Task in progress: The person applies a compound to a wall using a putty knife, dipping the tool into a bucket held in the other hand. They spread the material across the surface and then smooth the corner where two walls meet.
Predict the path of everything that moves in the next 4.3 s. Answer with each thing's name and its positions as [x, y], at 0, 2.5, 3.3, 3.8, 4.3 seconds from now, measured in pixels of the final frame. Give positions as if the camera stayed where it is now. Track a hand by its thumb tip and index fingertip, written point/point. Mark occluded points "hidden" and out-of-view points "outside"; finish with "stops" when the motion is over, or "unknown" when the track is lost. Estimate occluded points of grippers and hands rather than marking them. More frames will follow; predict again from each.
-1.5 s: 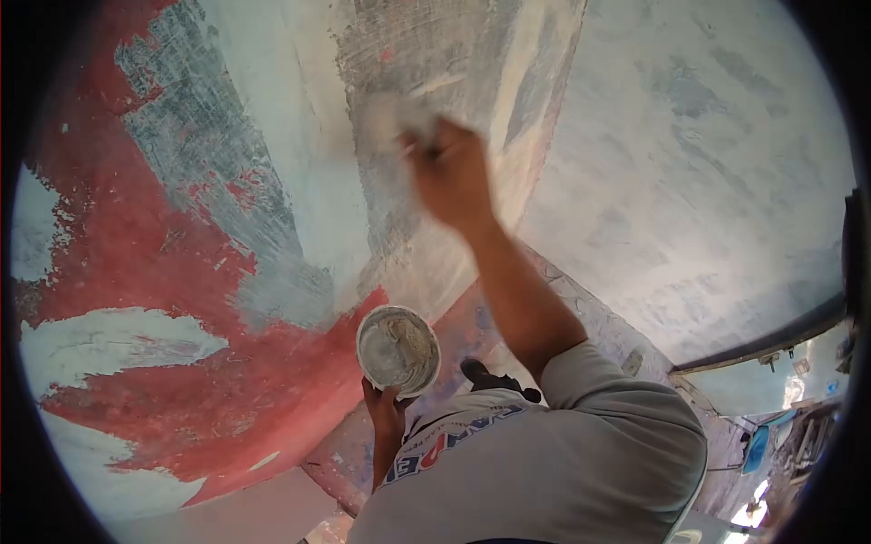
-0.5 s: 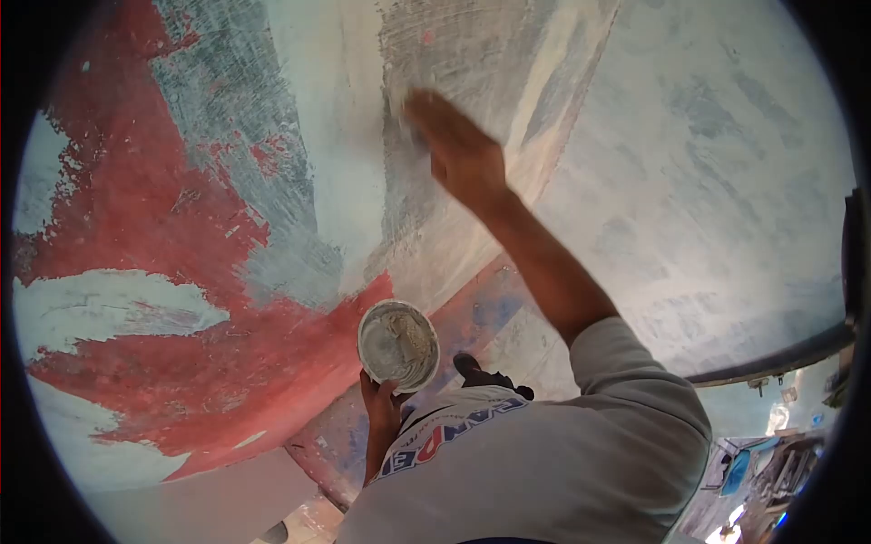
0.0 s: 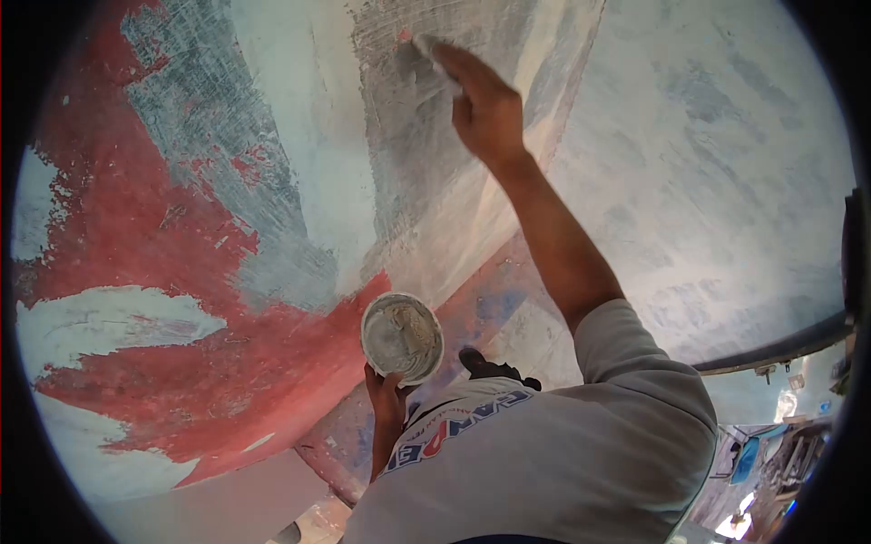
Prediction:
putty knife: [431, 56] [516, 6] [377, 40] outside outside
right hand: [468, 87]/[441, 50] [512, 18]/[519, 30] [423, 78]/[385, 52] [480, 13]/outside [505, 27]/outside

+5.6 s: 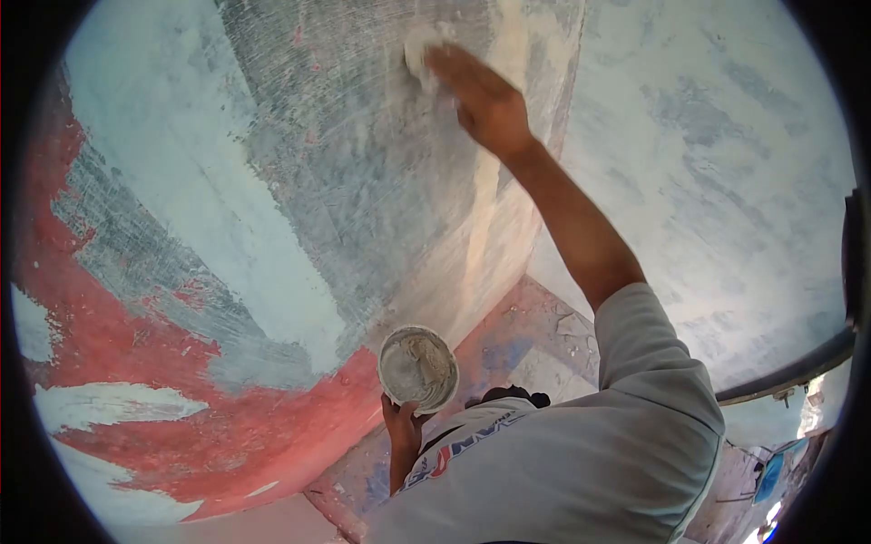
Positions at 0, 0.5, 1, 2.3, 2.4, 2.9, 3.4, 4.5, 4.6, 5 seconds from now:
small white bucket of compound: [418, 370] [404, 375] [411, 368] [384, 399] stops
putty knife: [425, 57] [449, 22] [456, 24] [154, 173] [271, 82] [311, 12] outside [148, 218] [265, 90] [113, 192]
left hand: [412, 406]/[397, 384] [402, 410]/[385, 386] [408, 403]/[392, 380] [381, 436]/[365, 410] stops
right hand: [457, 88]/[433, 65] [484, 53]/[451, 14] [496, 54]/[460, 21] [193, 198]/[168, 145] [289, 123]/[279, 85] [305, 45]/[320, 11] [451, 10]/[458, 14] [191, 228]/[159, 193] [279, 108]/[270, 109] [135, 231]/[99, 190]

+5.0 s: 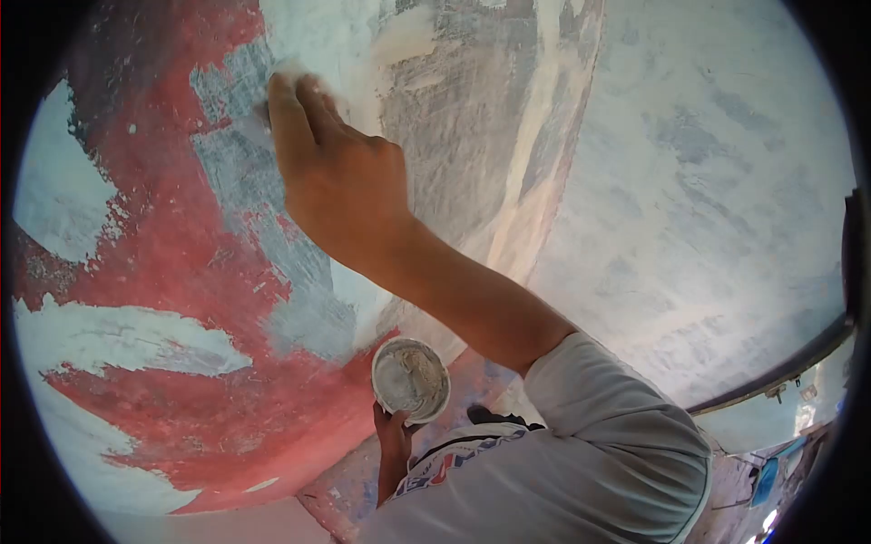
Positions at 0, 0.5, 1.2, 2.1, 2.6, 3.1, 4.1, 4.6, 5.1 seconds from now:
putty knife: [299, 87] [398, 155] [425, 198] [456, 70] [426, 249] [411, 121] [444, 204] [447, 48] [433, 280]
right hand: [304, 128]/[287, 79] [423, 171]/[397, 155] [451, 200]/[417, 186] [472, 77]/[437, 50] [439, 244]/[418, 233] [451, 139]/[421, 120] [459, 220]/[443, 202] [471, 70]/[442, 36] [443, 280]/[428, 270]

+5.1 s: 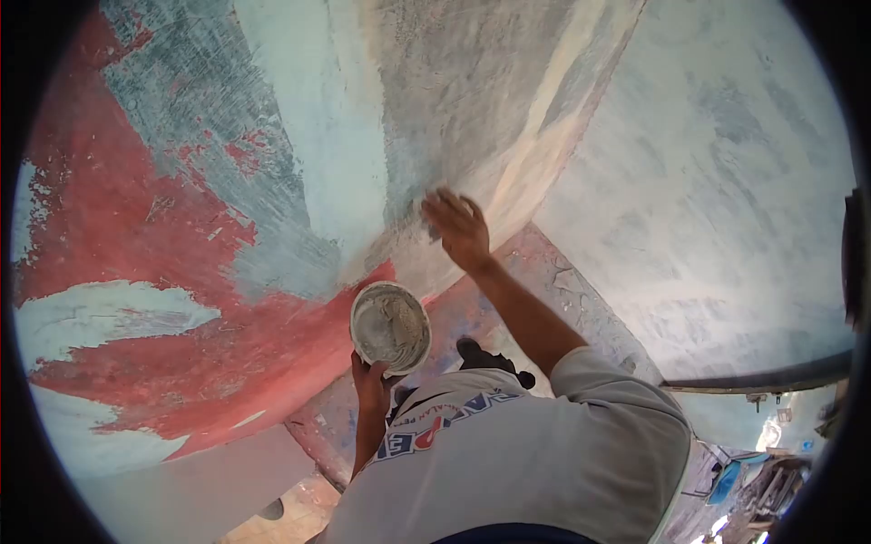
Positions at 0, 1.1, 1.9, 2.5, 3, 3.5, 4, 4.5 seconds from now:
small white bucket of compound: [391, 328] [413, 317] [430, 314] [436, 309] [434, 326] [439, 322] [440, 324] [469, 323]
putty knife: [430, 218] [484, 177] [486, 202] [524, 50] [562, 84] [530, 117] [552, 333] [564, 299]
left hand: [386, 365]/[370, 340] [407, 351]/[390, 329] [427, 351]/[411, 326] [435, 344]/[415, 322] [438, 358]/[418, 339] [441, 353]/[424, 334] [439, 353]/[433, 330] [460, 360]/[445, 337]
right hand: [441, 219]/[425, 206] [494, 186]/[477, 174] [497, 205]/[483, 191] [547, 75]/[531, 50] [566, 93]/[564, 70] [533, 124]/[526, 107] [544, 299]/[545, 288] [565, 300]/[562, 297]

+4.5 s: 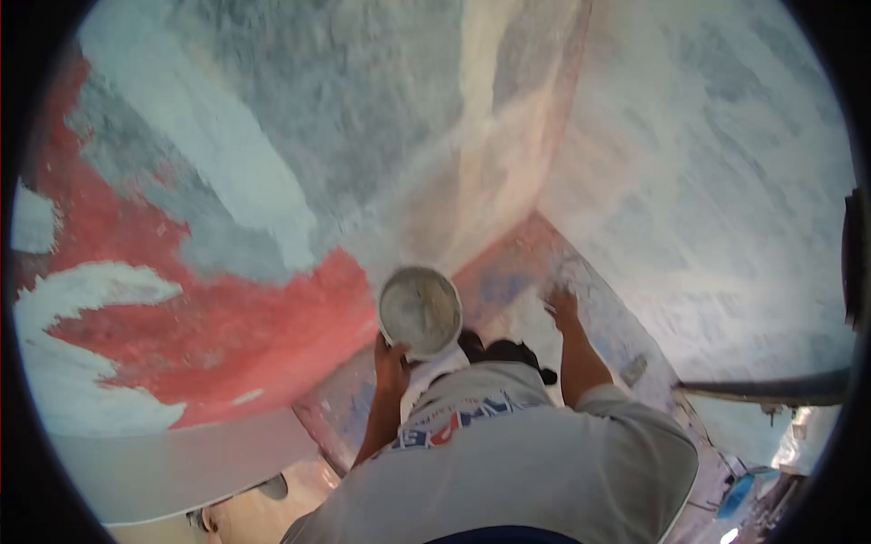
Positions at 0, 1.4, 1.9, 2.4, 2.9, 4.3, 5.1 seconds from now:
small white bucket of compound: [419, 311] [376, 458] [283, 401] [303, 342] [300, 325] [301, 324] [299, 315]
putty knife: [553, 291] [556, 246] [392, 350] [372, 300] [329, 294] [324, 310] [322, 299]
left hand: [406, 349]/[396, 325] [391, 473]/[389, 467] [291, 425]/[292, 415] [298, 374]/[298, 356] [294, 360]/[289, 337] [300, 360]/[294, 335] [295, 347]/[293, 324]
right hand: [552, 292]/[552, 289] [550, 247]/[553, 242] [399, 346]/[403, 344] [377, 301]/[374, 295] [329, 289]/[327, 288] [326, 316]/[336, 316] [322, 310]/[331, 309]

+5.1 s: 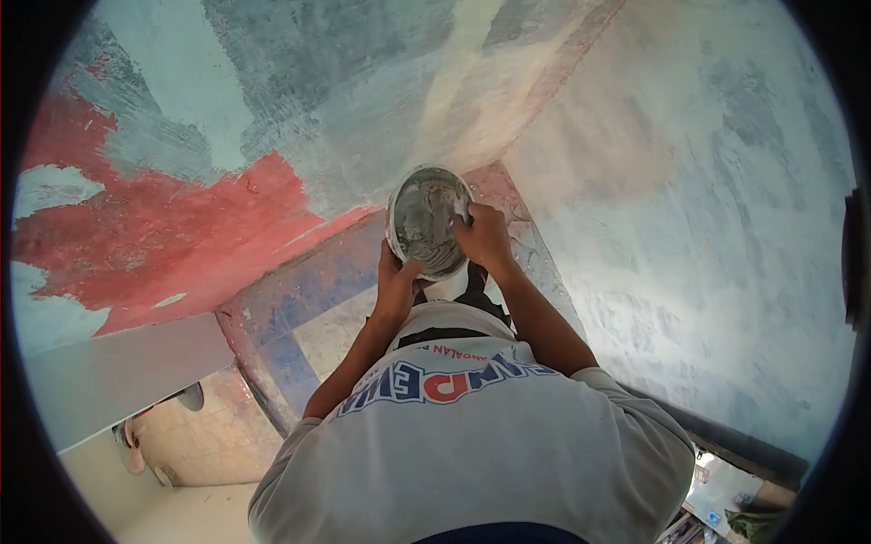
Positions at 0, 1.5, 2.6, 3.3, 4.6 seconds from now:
small white bucket of compound: [430, 223] [416, 182] [477, 108] [484, 111] [499, 108]
putty knife: [457, 208] [662, 26] outside hidden hidden
left hand: [423, 265]/[409, 232] [408, 222]/[397, 187] [468, 133]/[454, 110] [474, 135]/[462, 114] [490, 130]/[478, 111]
right hand: [454, 222]/[465, 222] [659, 20]/[654, 11] outside unknown

